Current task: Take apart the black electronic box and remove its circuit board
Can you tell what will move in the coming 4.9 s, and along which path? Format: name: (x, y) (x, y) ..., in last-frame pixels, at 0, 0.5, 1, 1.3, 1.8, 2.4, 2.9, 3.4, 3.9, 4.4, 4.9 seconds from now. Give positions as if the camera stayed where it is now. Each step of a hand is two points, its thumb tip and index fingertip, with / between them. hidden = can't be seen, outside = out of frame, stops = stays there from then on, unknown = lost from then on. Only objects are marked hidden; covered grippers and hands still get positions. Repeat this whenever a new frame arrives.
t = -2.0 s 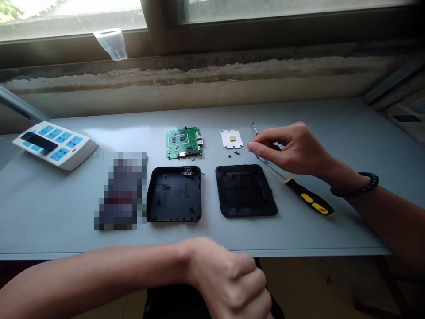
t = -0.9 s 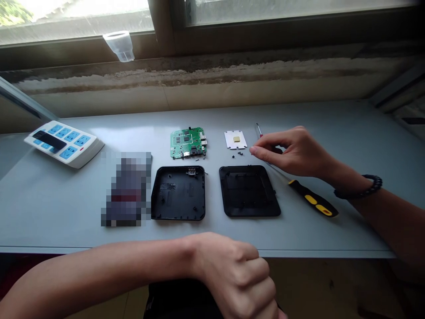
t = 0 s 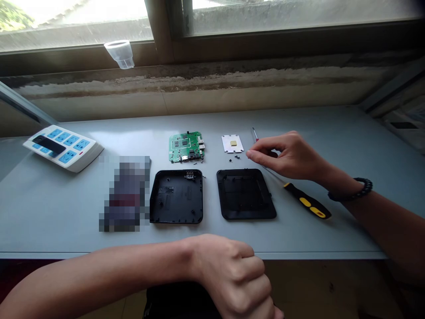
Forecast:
left hand: (278, 307)/(238, 301) (275, 300)/(236, 302) (279, 297)/(238, 300) (277, 296)/(239, 303) (280, 297)/(240, 301) (276, 303)/(237, 308) (270, 306)/(232, 307) (270, 303)/(233, 308) (271, 309)/(235, 309) (273, 303)/(234, 307) (274, 302)/(232, 306)
right hand: (248, 154)/(255, 162) (247, 155)/(254, 162) (249, 149)/(253, 156) (252, 142)/(254, 148) (258, 138)/(251, 139) (255, 136)/(253, 138) (243, 140)/(240, 139) (235, 149)/(229, 134) (236, 153)/(231, 134) stops

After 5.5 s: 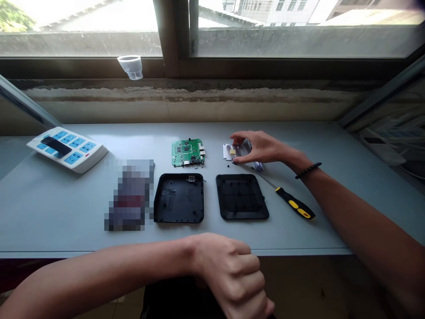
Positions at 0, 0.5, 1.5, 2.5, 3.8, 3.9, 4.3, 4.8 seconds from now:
square metal plate with yellow pad: (231, 152) (233, 153) (233, 144) (245, 167) (255, 181) (255, 182) (251, 181) (253, 189)
left hand: (267, 292)/(232, 297) (263, 296)/(234, 296) (261, 286)/(232, 291) (244, 173)/(228, 188) (250, 185)/(235, 203) (249, 186)/(234, 203) (247, 186)/(232, 204) (243, 187)/(237, 201)
right hand: (233, 161)/(230, 144) (232, 163)/(234, 154) (234, 147)/(243, 153) (246, 185)/(236, 161) (253, 190)/(242, 171) (252, 193)/(241, 172) (254, 195)/(245, 177) (255, 204)/(248, 183)

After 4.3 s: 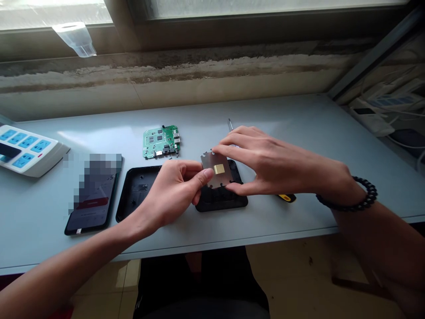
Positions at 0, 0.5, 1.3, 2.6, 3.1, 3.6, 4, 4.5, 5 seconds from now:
square metal plate with yellow pad: (217, 169) (223, 178) (223, 182) stops
left hand: (217, 174)/(197, 197) (215, 175)/(208, 192) (208, 184)/(198, 198) (210, 185)/(211, 179) (211, 185)/(212, 186) (204, 178)/(207, 184) (206, 181)/(207, 184) (213, 184)/(209, 186) (212, 185)/(209, 185)
right hand: (226, 183)/(219, 164) (230, 193)/(225, 170) (229, 198)/(234, 181) (230, 195)/(232, 179) (230, 195)/(232, 180) (229, 197)/(235, 180) (229, 197)/(234, 182) (229, 198)/(233, 182) (228, 200)/(230, 181)

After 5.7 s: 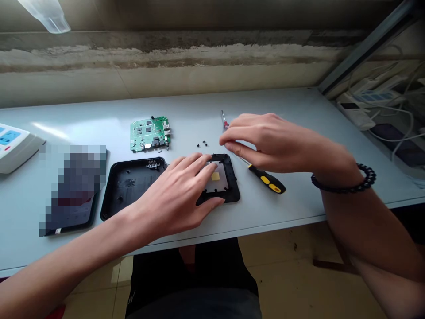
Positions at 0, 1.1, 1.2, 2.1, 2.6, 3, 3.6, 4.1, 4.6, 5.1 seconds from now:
black and yellow screwdriver: (257, 171) (257, 171) (257, 171) (253, 147) (245, 133) (251, 109) (247, 118) (246, 119) stops
small black screw: (198, 145) (198, 145) (198, 145) (199, 131) (199, 122) (196, 116) (184, 98) (186, 102) stops
left hand: (220, 195)/(216, 167) (189, 154)/(193, 154) (187, 146)/(190, 150) unknown
right hand: (226, 147)/(228, 153) (253, 181)/(289, 175) (255, 179)/(287, 178) (245, 156)/(277, 158) (239, 142)/(263, 150) (245, 117)/(248, 130) (245, 122)/(246, 141) (243, 122)/(248, 142) (242, 125)/(250, 144) (239, 125)/(252, 142)

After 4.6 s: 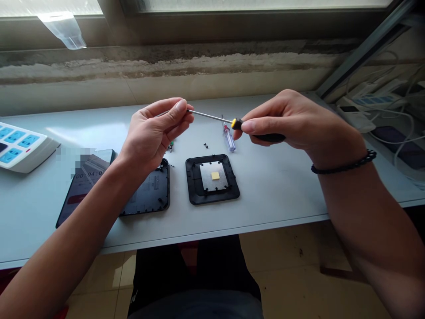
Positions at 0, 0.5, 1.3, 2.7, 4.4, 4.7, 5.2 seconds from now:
black and yellow screwdriver: (240, 125) (238, 124) hidden (267, 107) (252, 126) stops
small black screw: (187, 111) (188, 110) (188, 111) (223, 149) (224, 159) stops
left hand: (183, 104)/(186, 104) (183, 103)/(186, 105) (186, 104)/(185, 106) (218, 150)/(225, 156) (206, 162)/(220, 161) (210, 163)/(224, 165) (213, 163)/(223, 163)

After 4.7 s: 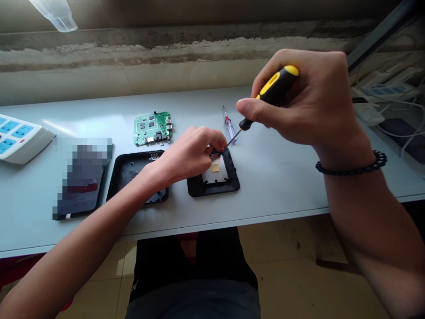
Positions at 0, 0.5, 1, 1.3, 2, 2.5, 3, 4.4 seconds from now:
black and yellow screwdriver: (254, 113) (255, 112) (255, 112) (255, 113) (254, 112) (251, 115) (243, 114) (242, 115)
left hand: (210, 155)/(224, 157) (213, 154)/(223, 155) (211, 156)/(224, 156) (211, 155)/(224, 156) (210, 152)/(223, 155) (206, 148)/(219, 150) (200, 149)/(215, 149) (200, 155)/(221, 153)
right hand: (237, 112)/(259, 106) (235, 114)/(259, 105) (236, 111)/(259, 105) (233, 113)/(258, 106) (227, 114)/(259, 106) (241, 105)/(260, 112) (236, 102)/(251, 106) (227, 122)/(253, 103)

